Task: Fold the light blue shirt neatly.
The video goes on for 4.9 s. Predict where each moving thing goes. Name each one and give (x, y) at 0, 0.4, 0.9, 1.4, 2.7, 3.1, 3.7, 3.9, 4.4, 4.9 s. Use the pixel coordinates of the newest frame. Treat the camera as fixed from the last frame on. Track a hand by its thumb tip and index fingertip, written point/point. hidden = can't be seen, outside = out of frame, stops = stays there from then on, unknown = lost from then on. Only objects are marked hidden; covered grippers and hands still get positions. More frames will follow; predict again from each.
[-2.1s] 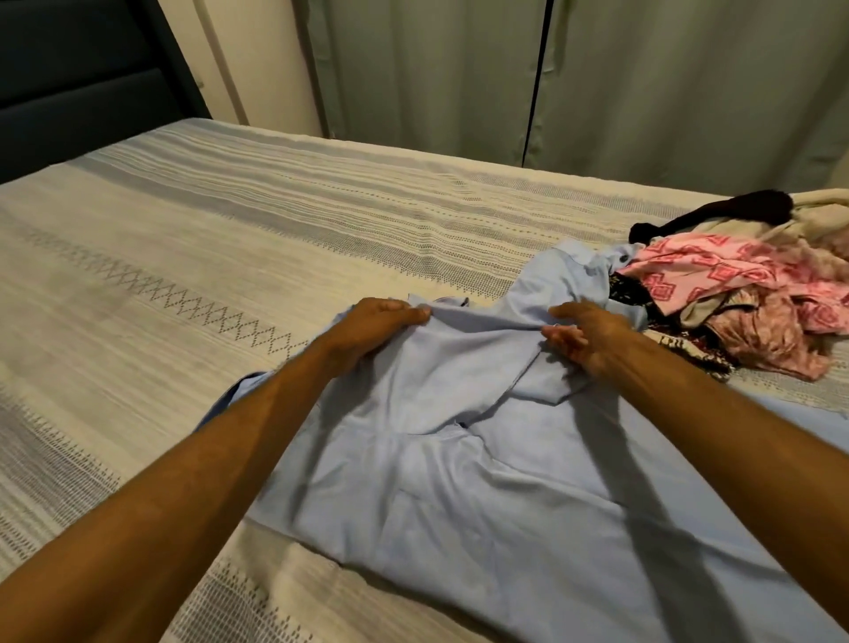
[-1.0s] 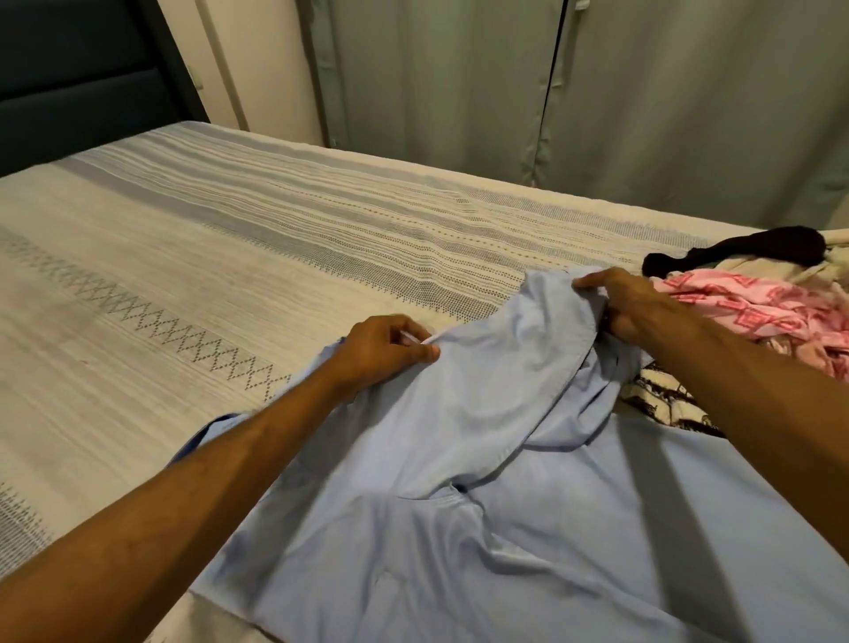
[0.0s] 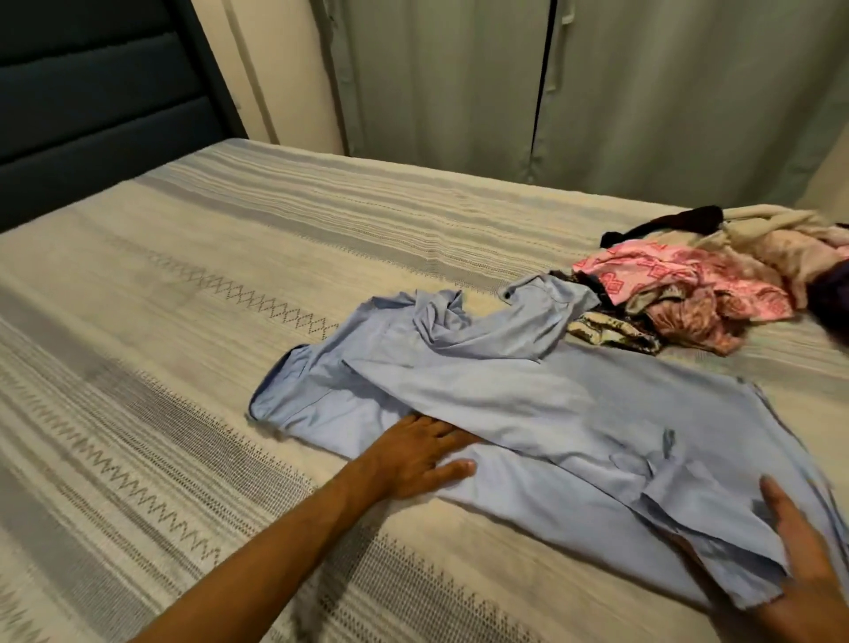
light blue shirt: (531, 411) (509, 418) (502, 418) (517, 426) hidden hidden hidden (509, 432) (501, 423) (519, 425)
right hand: (747, 461)/(666, 443) (717, 532)/(724, 482) (761, 526)/(784, 499) (801, 433)/(786, 438) unknown

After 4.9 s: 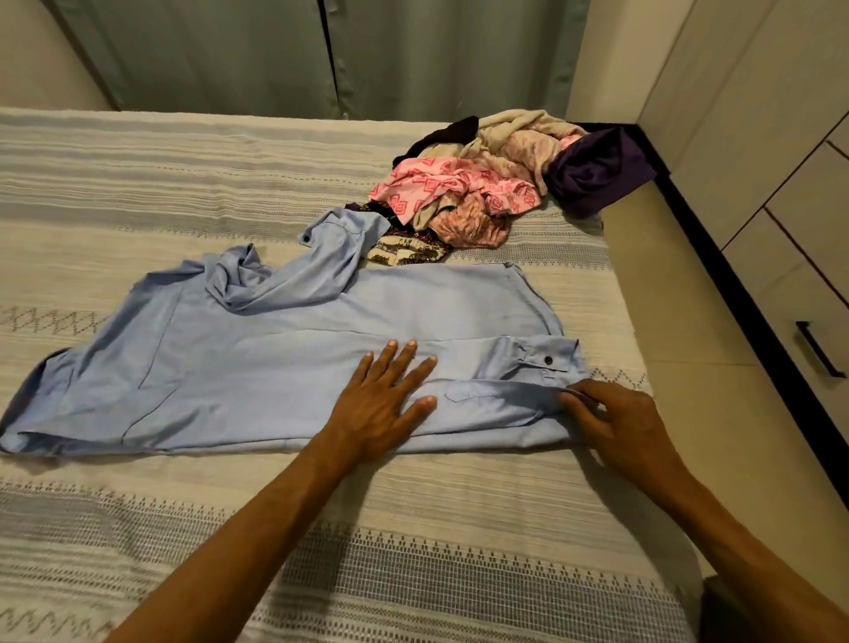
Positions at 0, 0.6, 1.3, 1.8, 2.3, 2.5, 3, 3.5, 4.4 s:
light blue shirt: (305, 358) (318, 359) (359, 354) (350, 349) (349, 357) (344, 368) (327, 380) stops
left hand: (429, 398)/(432, 356) (416, 391)/(419, 353) (279, 264)/(274, 242) (309, 266)/(296, 273) (267, 268)/(260, 254) (226, 296)/(221, 283) (221, 365)/(223, 355) (215, 371)/(211, 363) (352, 326)/(353, 298)
right hand: (566, 396)/(564, 402) (477, 379)/(481, 334) (456, 272)/(458, 257) (477, 253)/(491, 263) (505, 261)/(502, 255) (536, 278)/(535, 273) (550, 349)/(541, 343) (552, 372)/(551, 370) (354, 346)/(367, 307)

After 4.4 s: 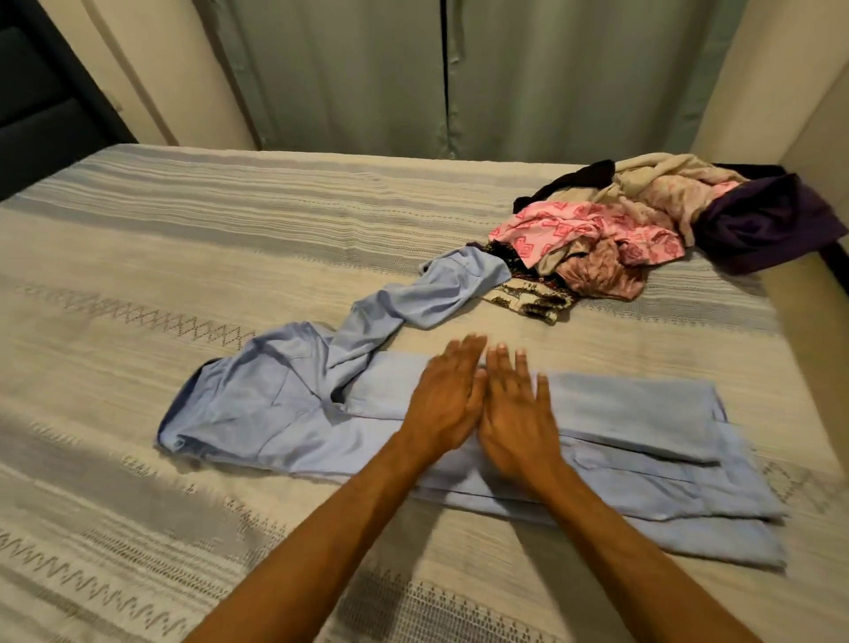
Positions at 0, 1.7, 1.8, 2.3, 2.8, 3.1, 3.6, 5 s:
light blue shirt: (444, 431) (411, 426) (402, 427) (421, 427) (409, 414) (384, 423) (382, 431) (394, 441)
left hand: (481, 374)/(479, 343) (372, 369)/(376, 349) (311, 333)/(299, 320) (248, 384)/(249, 398) (229, 333)/(232, 365) (221, 437)/(213, 449) (183, 602)/(179, 573) (263, 500)/(250, 530)
right hand: (483, 396)/(494, 354) (395, 386)/(400, 349) (400, 389)/(402, 350) (395, 403)/(381, 369) (304, 439)/(274, 381) (322, 425)/(304, 382) (330, 451)/(324, 437) (287, 587)/(285, 561)

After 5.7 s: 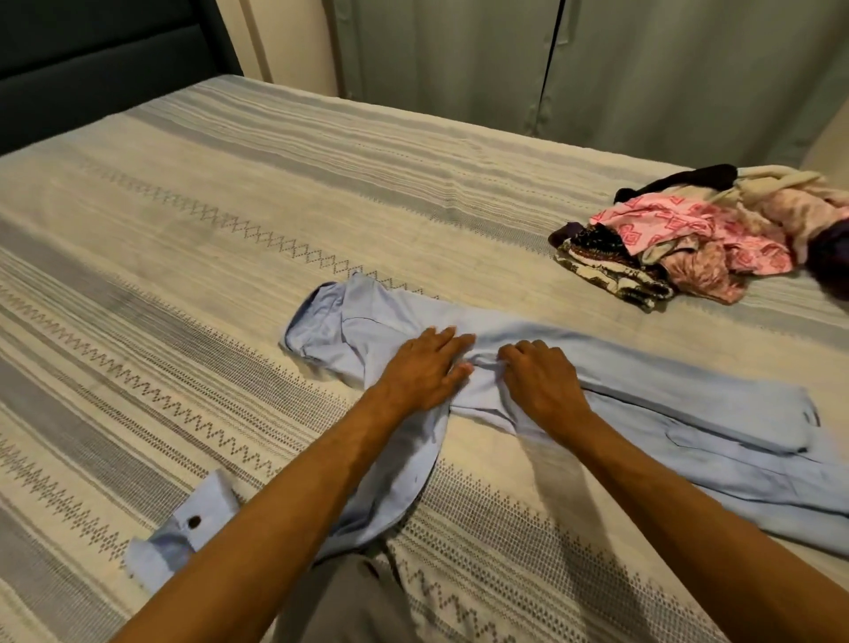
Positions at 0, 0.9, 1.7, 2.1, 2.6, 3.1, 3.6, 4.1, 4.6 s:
light blue shirt: (531, 384) (528, 384) (528, 384) (528, 384) (519, 386) (521, 392) (540, 472) (564, 450) (557, 450)
left hand: (470, 363)/(466, 335) (460, 382)/(476, 346) (508, 350)/(492, 312) (542, 404)/(546, 358) (403, 419)/(391, 380) (194, 590)/(195, 577) outside (375, 628)/(398, 573) outside
right hand: (512, 376)/(512, 367) (786, 490)/(789, 421) (767, 413)/(781, 389) outside (585, 493)/(577, 445) (382, 484)/(380, 475) (334, 638)/(327, 601) outside outside

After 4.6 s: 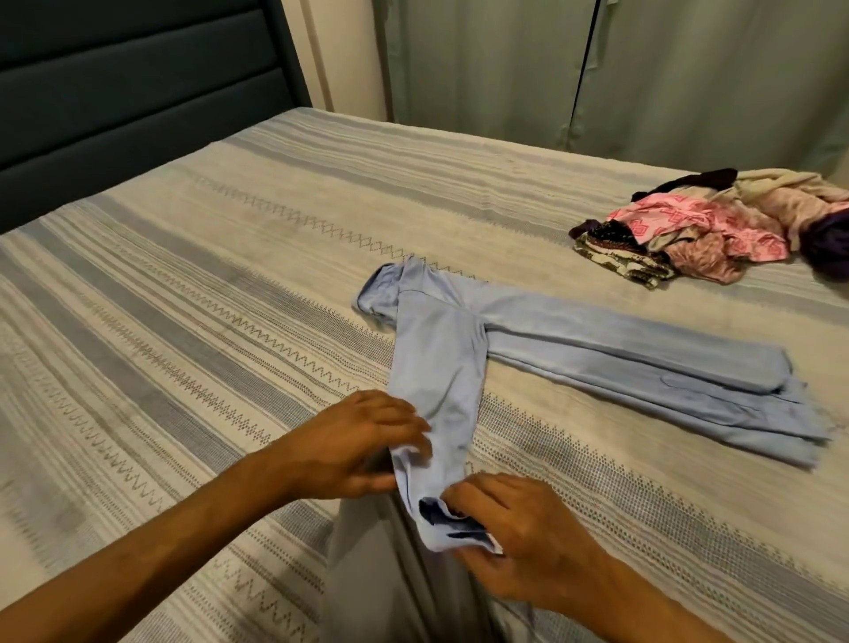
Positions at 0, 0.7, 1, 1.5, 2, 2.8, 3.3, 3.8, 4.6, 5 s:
light blue shirt: (550, 342) (548, 350) (550, 353) (552, 349) (556, 342) (551, 294) (552, 323) (552, 337) (556, 336) (572, 326)
left hand: (409, 474)/(429, 451) (383, 534)/(396, 502) (384, 525)/(400, 507) (412, 454)/(422, 441) (470, 390)/(467, 396) unknown
right hand: (451, 530)/(442, 505) (494, 558)/(472, 520) (494, 573)/(486, 532) (420, 591)/(426, 499) (479, 468)/(507, 417) (560, 187)/(565, 217) unknown

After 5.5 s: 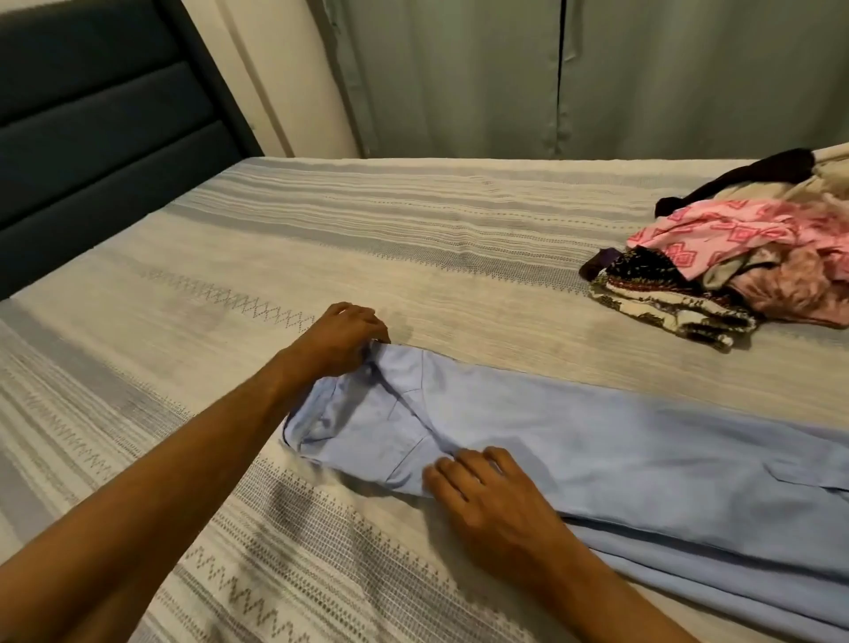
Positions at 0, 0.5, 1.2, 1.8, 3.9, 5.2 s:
light blue shirt: (597, 464) (599, 465) (588, 469) (588, 469) hidden (524, 449)
left hand: (366, 356)/(389, 337) (345, 354)/(355, 348) (459, 403)/(453, 365) (486, 403)/(472, 351) unknown
right hand: (442, 505)/(433, 476) (478, 488)/(480, 470) (502, 426)/(511, 386) outside unknown

